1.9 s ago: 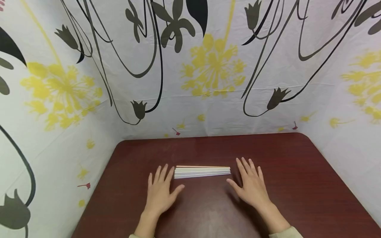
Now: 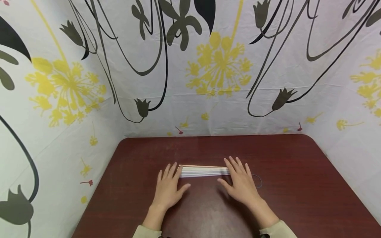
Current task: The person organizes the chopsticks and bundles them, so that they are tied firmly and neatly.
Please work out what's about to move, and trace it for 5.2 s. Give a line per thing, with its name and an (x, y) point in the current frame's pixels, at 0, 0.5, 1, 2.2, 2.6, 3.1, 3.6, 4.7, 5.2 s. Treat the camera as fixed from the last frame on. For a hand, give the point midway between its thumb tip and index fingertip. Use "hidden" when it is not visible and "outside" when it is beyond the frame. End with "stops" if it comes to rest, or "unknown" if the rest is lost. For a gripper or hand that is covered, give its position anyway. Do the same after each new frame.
right hand: (225, 169) (220, 171) (216, 172) (213, 172) (212, 172) (212, 170) (214, 170) stops

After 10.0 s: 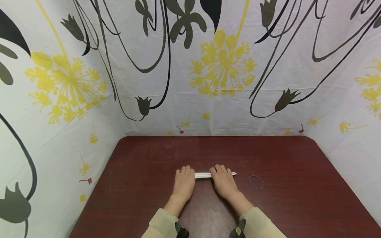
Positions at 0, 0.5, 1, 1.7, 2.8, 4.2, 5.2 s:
bundle of pale chopsticks: (207, 175) (206, 174) (206, 172) (204, 170) (199, 167) (198, 172) (197, 172)
left hand: (195, 176) (194, 175) (194, 173) (193, 165) (186, 162) (184, 165) (181, 167)
right hand: (217, 175) (215, 173) (214, 172) (212, 168) (217, 160) (227, 159) (251, 175)

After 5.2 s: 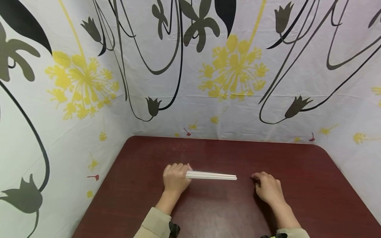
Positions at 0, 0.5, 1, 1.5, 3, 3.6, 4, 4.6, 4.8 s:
blue rubber band: (258, 189) (256, 189) (249, 183) (244, 170) (230, 177) (221, 177) (230, 174) (228, 174) (223, 176)
right hand: (258, 181) (260, 184) (255, 179) (248, 173) (230, 184) (216, 191) (233, 179) (223, 177) (216, 183)

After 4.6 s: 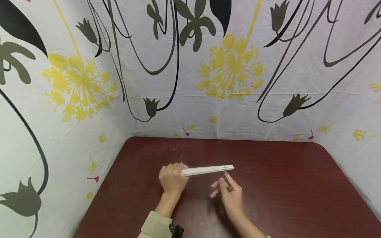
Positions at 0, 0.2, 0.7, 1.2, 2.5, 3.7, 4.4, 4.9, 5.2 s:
bundle of pale chopsticks: (201, 171) (204, 173) (201, 171) (201, 173) (202, 175) (198, 174) (200, 176) (199, 177) (201, 180)
blue rubber band: (226, 173) (221, 175) (226, 173) (225, 172) (228, 177) (223, 178) (224, 181) (228, 183) (230, 184)
right hand: (222, 176) (215, 183) (226, 178) (230, 172) (225, 179) (222, 190) (222, 185) (235, 178) (235, 179)

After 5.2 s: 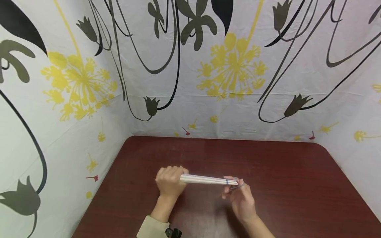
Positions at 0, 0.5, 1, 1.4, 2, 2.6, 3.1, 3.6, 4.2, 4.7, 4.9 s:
bundle of pale chopsticks: (201, 180) (203, 182) (201, 181) (201, 181) (199, 179) (203, 181) (205, 181) (208, 182) (207, 182) (210, 184) (209, 184)
blue rubber band: (230, 184) (230, 185) (227, 184) (225, 183) (223, 180) (223, 183) (221, 183) (222, 184) (223, 183) (221, 186) (220, 186)
left hand: (183, 173) (184, 174) (184, 174) (183, 174) (182, 173) (185, 174) (186, 175) (189, 176) (189, 175) (194, 177) (193, 177)
right hand: (236, 179) (233, 184) (230, 182) (231, 182) (231, 181) (226, 185) (227, 185) (225, 186) (227, 186) (222, 188) (223, 188)

